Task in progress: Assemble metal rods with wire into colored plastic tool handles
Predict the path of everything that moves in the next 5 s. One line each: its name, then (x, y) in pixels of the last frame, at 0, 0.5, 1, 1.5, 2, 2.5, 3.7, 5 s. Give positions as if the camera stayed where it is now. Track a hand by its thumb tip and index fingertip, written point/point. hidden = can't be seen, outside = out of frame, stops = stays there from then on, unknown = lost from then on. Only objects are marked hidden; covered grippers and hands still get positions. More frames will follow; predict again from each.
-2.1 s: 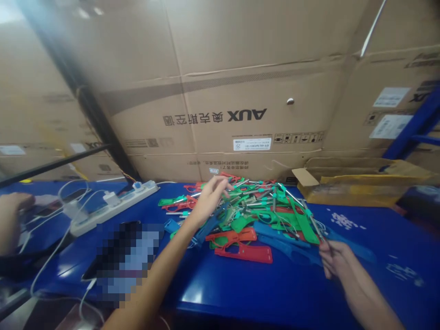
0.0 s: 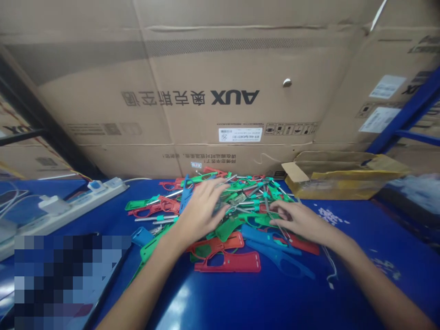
green handle shell: hidden hidden (271, 212) (264, 229) (278, 256) (277, 275) (277, 275) (236, 267)
green handle shell: hidden hidden hidden hidden hidden (222, 211) (304, 210) (293, 247)
left hand: (229, 206)/(232, 191) (241, 212)/(242, 208) (217, 194)/(218, 193) (203, 214)/(198, 201) (185, 219)/(188, 216) (223, 193)/(230, 194) (262, 204)/(258, 203) (210, 181)/(213, 176)
right hand: (270, 220)/(271, 215) (266, 209)/(278, 212) (278, 193)/(287, 204) (266, 207)/(275, 219) (264, 208)/(273, 216) (264, 222)/(268, 214) (282, 198)/(295, 212) (251, 247)/(233, 246)

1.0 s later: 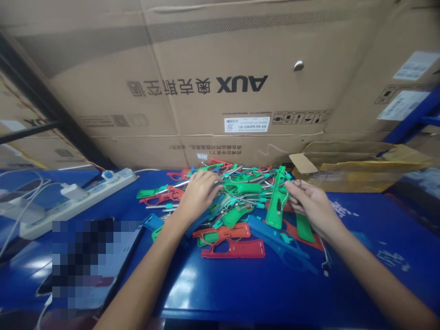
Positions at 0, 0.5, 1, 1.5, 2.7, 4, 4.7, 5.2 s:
green handle shell: (276, 202) (268, 218) (281, 243) (280, 260) (280, 260) (240, 253) (338, 263) (304, 256)
metal rod with teal collar and wires: hidden hidden hidden hidden hidden (206, 174) (219, 216) (220, 250)
green handle shell: hidden hidden hidden (227, 198) (310, 200) (297, 234) stops
left hand: (223, 185)/(223, 183) (208, 203)/(204, 191) (192, 207)/(194, 205) (228, 182)/(236, 183) (267, 194)/(263, 194) (215, 170)/(218, 166) (235, 215)/(232, 200) (239, 247)/(242, 237)
right hand: (284, 183)/(293, 194) (271, 196)/(280, 209) (268, 198)/(278, 206) (269, 211)/(273, 204) (287, 189)/(301, 203) (255, 235)/(238, 234) (299, 262)/(281, 249) (265, 257)/(261, 270)

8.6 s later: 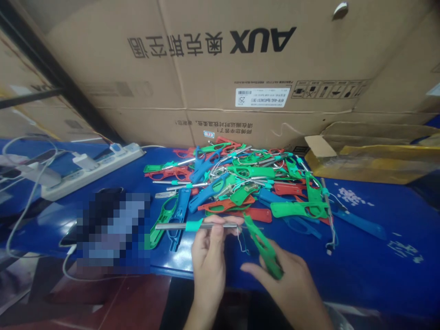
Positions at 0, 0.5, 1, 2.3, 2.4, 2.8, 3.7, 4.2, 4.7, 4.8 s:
green handle shell: (263, 246) (284, 236) (298, 241) (298, 242) (301, 244) (301, 244) (302, 246) (290, 239) (278, 237) (284, 232)
metal rod with teal collar and wires: (199, 225) (200, 225) (206, 221) (214, 219) (215, 218) (216, 219) (221, 219) (212, 218) (215, 218) (215, 219)
dark metal tweezers: hidden hidden (313, 273) (319, 267) (321, 270) (318, 271) (317, 268) hidden hidden hidden
left hand: (218, 223)/(223, 223) (218, 223)/(222, 224) (224, 221)/(228, 222) (230, 219)/(235, 230) (232, 221)/(238, 232) (232, 221)/(239, 224) (236, 222)/(245, 222) (231, 219)/(237, 218) (233, 220)/(240, 220) (234, 221)/(241, 219)
right hand: (245, 259)/(249, 245) (258, 248)/(260, 253) (263, 258)/(265, 242) (272, 257)/(267, 271) (273, 257)/(267, 273) (272, 256)/(262, 249) (268, 257)/(261, 250) (256, 257)/(265, 258) (251, 243)/(251, 246) (253, 243)/(257, 254)

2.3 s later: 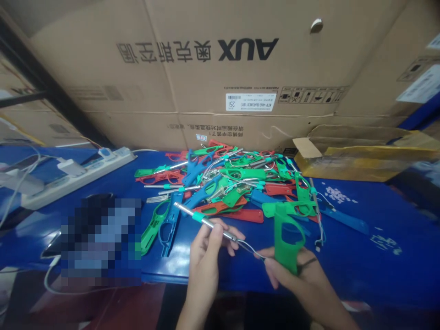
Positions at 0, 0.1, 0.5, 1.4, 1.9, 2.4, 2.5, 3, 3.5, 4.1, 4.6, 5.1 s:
green handle shell: (287, 240) (289, 242) (290, 242) (291, 245) (280, 238) (269, 236) (274, 231) (281, 225) (277, 223) (256, 248) (247, 242) (247, 242)
metal rod with teal collar and wires: (206, 222) (207, 221) (209, 222) (213, 221) (204, 221) (207, 220) (207, 222) (213, 222) (210, 230) (173, 226) (201, 237) (195, 228)
dark metal tweezers: (307, 263) (309, 266) (307, 268) (305, 265) hidden hidden hidden hidden hidden hidden (282, 257) (269, 249)
left hand: (221, 221)/(227, 231) (223, 223)/(230, 233) (223, 222)/(230, 226) (227, 224)/(237, 223) (222, 221)/(229, 220) (225, 222)/(232, 221) (226, 223)/(233, 221) (231, 225)/(237, 227) (231, 229)/(242, 233) (196, 214)/(208, 209) (229, 238)/(225, 233) (211, 229)/(199, 218)
right hand: (263, 257)/(259, 271) (264, 256)/(259, 273) (263, 256)/(255, 249) (259, 257)/(253, 251) (248, 258)/(258, 258) (243, 244)/(243, 247) (245, 243)/(249, 255) (246, 246)/(257, 264) (253, 234)/(261, 258) (261, 258)/(268, 229) (256, 251)/(248, 242) (252, 240)/(246, 242)

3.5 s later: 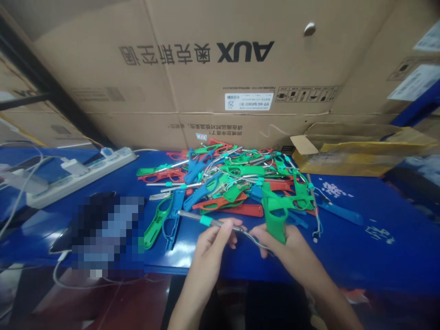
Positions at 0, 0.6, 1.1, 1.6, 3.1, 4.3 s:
green handle shell: (275, 214) (256, 240) (247, 233) (247, 233) (247, 236) (249, 239)
metal rod with teal collar and wires: (212, 223) (177, 218) (203, 229) (197, 221) (206, 230) (204, 237)
dark metal tweezers: hidden hidden (281, 246) (268, 240) (260, 245) (265, 241)
left hand: (232, 221)/(242, 226) (199, 206)/(209, 203) (230, 229)/(227, 225) (213, 221)/(201, 213) (217, 230)/(226, 224) (219, 238)/(226, 236)
right hand: (253, 226)/(260, 248) (261, 249)/(267, 222) (256, 241)/(248, 233) (252, 232)/(247, 234) (258, 230)/(251, 229) (258, 237)/(260, 230)

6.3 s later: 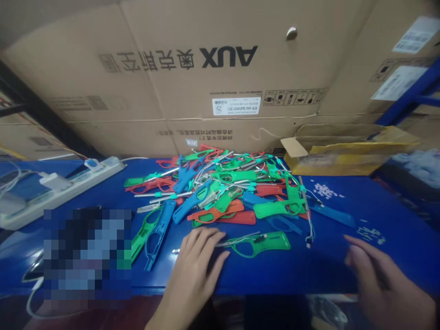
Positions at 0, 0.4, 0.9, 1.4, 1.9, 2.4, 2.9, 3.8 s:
dark metal tweezers: (375, 268) (324, 249) (323, 246) (329, 250) (328, 247) (331, 249) (314, 270) (268, 244)
small teal plastic piece: hidden hidden hidden hidden hidden hidden (212, 176) (233, 233)
left hand: (223, 252)/(227, 236) (220, 248)/(224, 233) (219, 200)/(221, 196) (233, 187)/(237, 187) (219, 188)/(221, 189) (217, 189)/(223, 189) (211, 175)/(208, 176) (236, 244)/(239, 227)
right hand: (351, 249)/(342, 241) (306, 242)/(313, 230) (306, 243)/(315, 240) (312, 238)/(313, 228) (311, 238)/(312, 229) (315, 236)/(316, 228) (294, 246)/(286, 234) (269, 237)/(258, 233)

